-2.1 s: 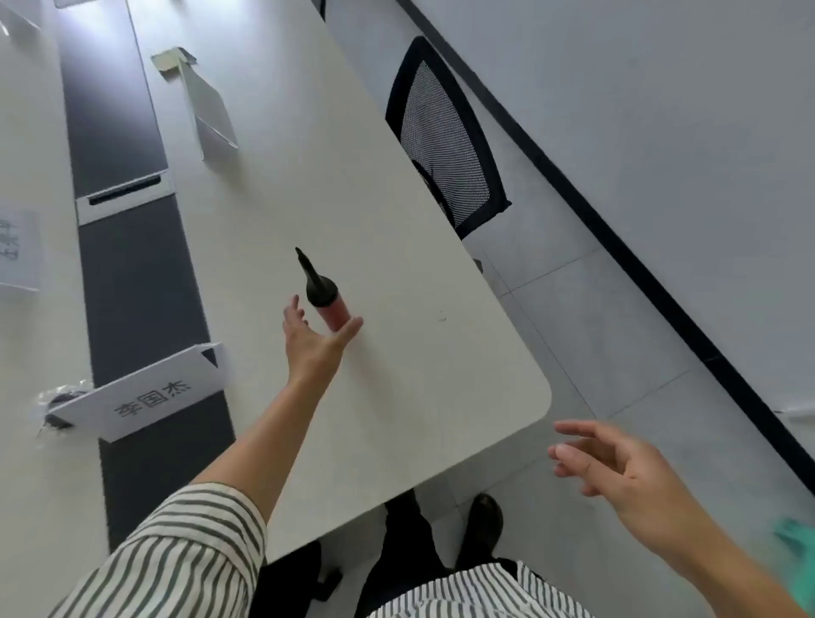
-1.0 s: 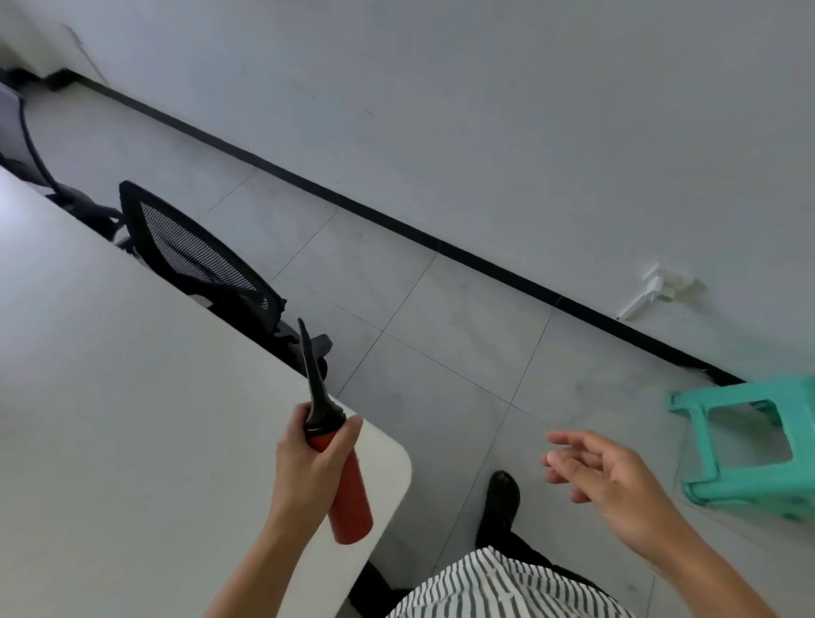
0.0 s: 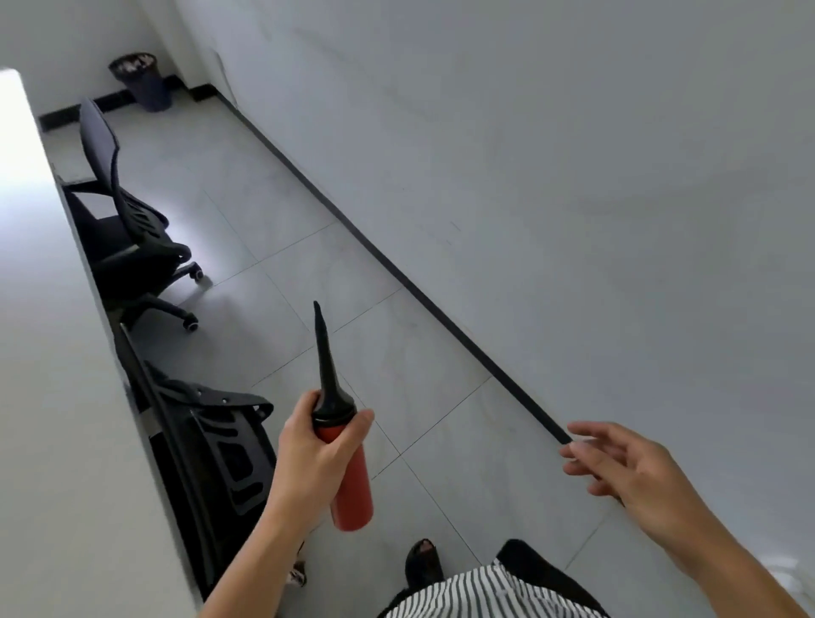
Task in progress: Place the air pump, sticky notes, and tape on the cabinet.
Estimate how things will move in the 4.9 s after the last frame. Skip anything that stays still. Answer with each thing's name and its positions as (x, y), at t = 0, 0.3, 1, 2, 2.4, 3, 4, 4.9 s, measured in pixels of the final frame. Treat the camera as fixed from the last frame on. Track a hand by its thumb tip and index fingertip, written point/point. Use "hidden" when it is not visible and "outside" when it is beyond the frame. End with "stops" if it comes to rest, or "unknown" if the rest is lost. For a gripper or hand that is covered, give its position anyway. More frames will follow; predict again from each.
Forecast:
red and black air pump: (336, 427) (303, 333) (184, 253) outside outside outside outside (1, 71)
yellow-green sticky note pad with patterned backing: outside outside outside outside outside outside outside (74, 48)
left hand: (372, 415)/(353, 414) (330, 319)/(315, 321) (195, 239)/(185, 246) outside outside outside outside (23, 66)/(13, 71)
right hand: (574, 450)/(563, 434) (495, 310)/(489, 303) (290, 164)/(285, 164) outside outside outside outside (63, 42)/(55, 46)

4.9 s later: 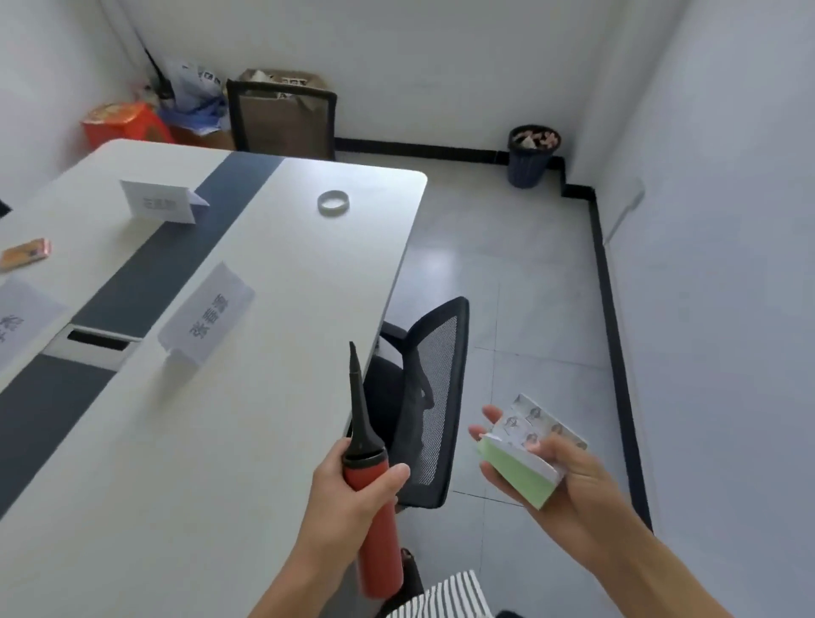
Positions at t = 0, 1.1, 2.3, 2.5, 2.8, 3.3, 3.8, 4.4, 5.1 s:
red and black air pump: (367, 471) (498, 219) (408, 168) (372, 167) (345, 181) (334, 185) (337, 129) (494, 155) (743, 235)
yellow-green sticky note pad with patterned backing: (528, 450) (633, 201) (394, 142) (375, 158) (357, 176) (346, 175) (352, 125) (440, 132) (576, 226)
white tape roll: (334, 203) (334, 203) (334, 203) (334, 203) (334, 203) (329, 186) (331, 133) (426, 138) (560, 237)
left hand: (409, 470)/(387, 466) (517, 215)/(502, 217) (409, 155)/(402, 171) (377, 155)/(368, 165) (352, 172)/(342, 178) (337, 173)/(333, 184) (343, 119)/(335, 130) (480, 152)/(482, 156) (711, 241)/(737, 241)
right hand: (520, 455)/(497, 414) (630, 200)/(611, 189) (396, 138)/(392, 141) (384, 147)/(372, 159) (347, 168)/(350, 180) (335, 177)/(334, 185) (355, 120)/(347, 130) (441, 125)/(439, 125) (579, 220)/(576, 218)

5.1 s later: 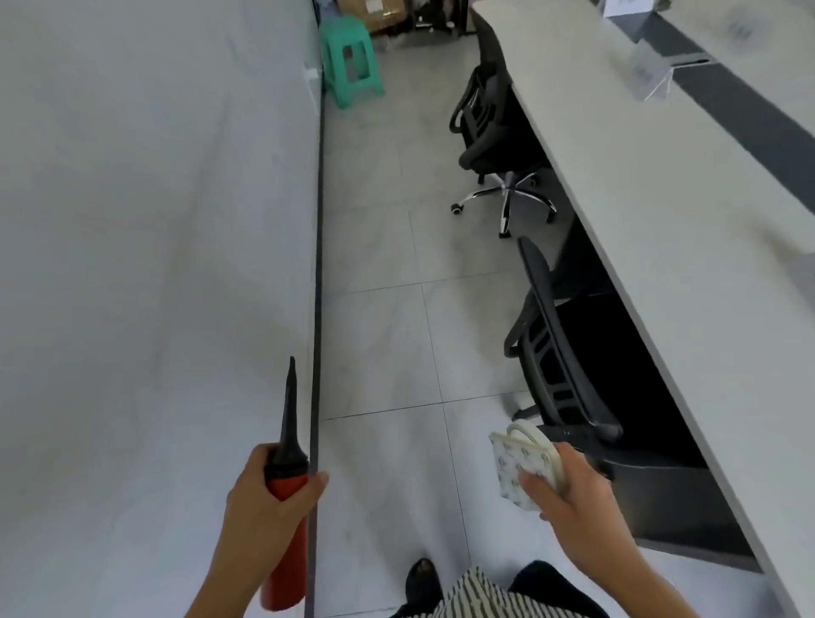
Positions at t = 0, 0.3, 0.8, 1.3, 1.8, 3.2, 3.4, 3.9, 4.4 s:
red and black air pump: (288, 482) (300, 353) (279, 182) (275, 65) (308, 5) outside outside outside outside
yellow-green sticky note pad with patterned backing: (522, 471) (472, 344) (393, 140) (365, 48) outside outside outside outside outside
white tape roll: (536, 445) (491, 336) (406, 141) (381, 54) outside outside outside outside outside
left hand: (328, 475)/(303, 461) (330, 350)/(310, 337) (302, 181)/(286, 174) (293, 66)/(282, 59) (322, 7)/(313, 2) outside outside outside outside
right hand: (522, 478)/(530, 477) (474, 354)/(482, 356) (396, 149)/(401, 147) (367, 62)/(368, 56) (386, 4)/(388, 1) outside outside outside outside

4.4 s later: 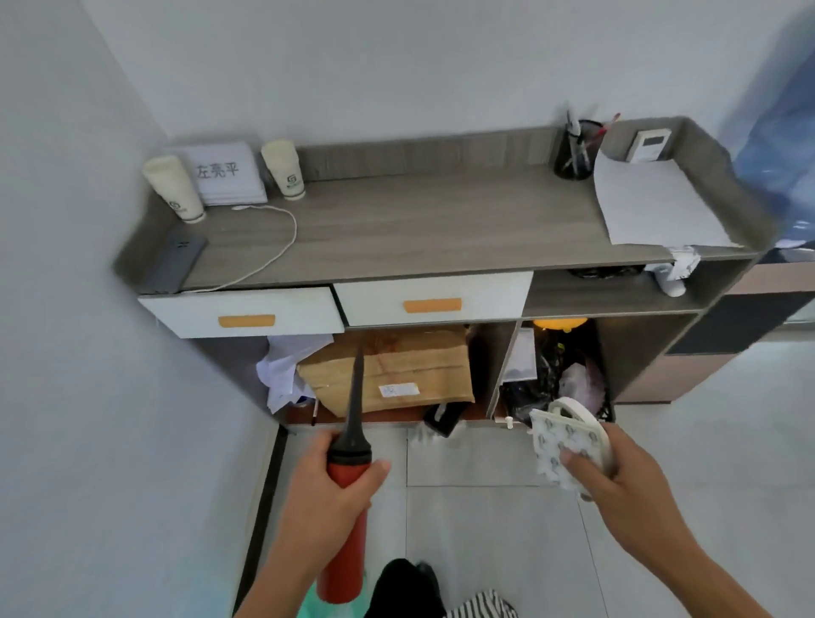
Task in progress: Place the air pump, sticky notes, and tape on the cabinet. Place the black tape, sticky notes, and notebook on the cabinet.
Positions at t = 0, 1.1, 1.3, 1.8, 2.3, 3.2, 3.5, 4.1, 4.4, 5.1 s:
red and black air pump: (348, 471) (376, 140) (374, 139) (374, 137) (374, 137) (374, 137) (374, 137) hidden hidden hidden
yellow-green sticky note pad with patterned backing: (567, 450) (414, 179) (414, 177) (416, 164) (455, 168) (442, 165) (442, 165) hidden hidden hidden
white tape roll: (582, 420) (428, 168) (409, 173) (408, 178) (408, 178) (408, 178) (408, 178) hidden hidden hidden
left hand: (389, 464)/(366, 451) (383, 146)/(376, 131) (381, 146)/(373, 130) (381, 157)/(358, 143) (413, 200)/(415, 190) (399, 226)/(402, 224) (420, 266)/(427, 264) (669, 393)/(684, 394) outside outside
right hand: (559, 455)/(564, 448) (414, 185)/(414, 173) (414, 181)/(413, 179) (421, 165)/(424, 162) (448, 184)/(458, 172) (480, 254)/(480, 250) (502, 343)/(506, 342) outside outside outside

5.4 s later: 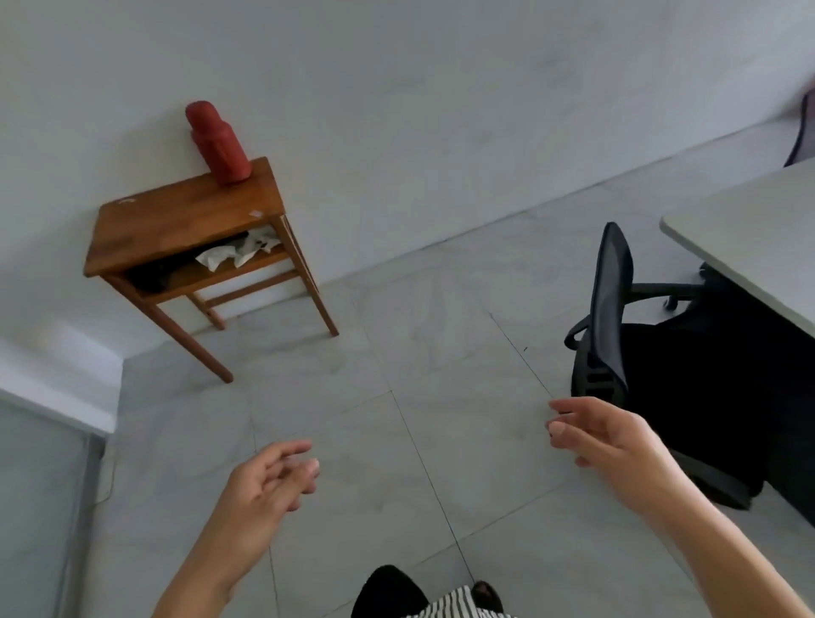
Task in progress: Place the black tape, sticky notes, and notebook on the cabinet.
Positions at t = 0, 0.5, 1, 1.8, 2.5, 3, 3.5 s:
left hand: (317, 467)/(321, 447) (375, 220)/(376, 218) (469, 140)/(469, 140) (585, 60)/(588, 62) (721, 47)/(726, 49) (779, 34)/(786, 33) outside
right hand: (550, 427)/(546, 407) (519, 230)/(521, 221) (573, 163)/(575, 161) (658, 85)/(665, 85) (780, 83)/(787, 85) outside outside

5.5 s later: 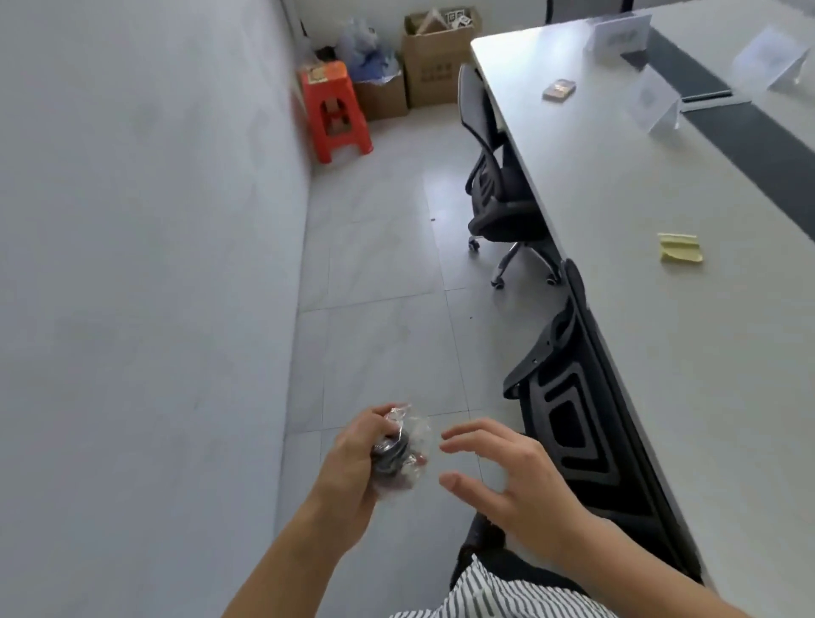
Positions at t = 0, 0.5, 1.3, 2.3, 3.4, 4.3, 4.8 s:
black tape in clear wrapper: (396, 452) (319, 311) (437, 144) (513, 88) (342, 68) (367, 17) outside
creased yellow sticky note pad: (680, 248) (680, 248) (680, 248) (622, 185) (400, 66) (404, 16) outside
left hand: (402, 428)/(415, 414) (325, 294)/(332, 296) (447, 135)/(452, 138) (523, 84)/(528, 87) (347, 58)/(351, 61) (372, 9)/(373, 16) outside
right hand: (441, 475)/(435, 449) (459, 301)/(459, 298) (545, 179)/(549, 177) (624, 174)/(638, 175) (402, 43)/(400, 65) (408, 7)/(403, 11) outside

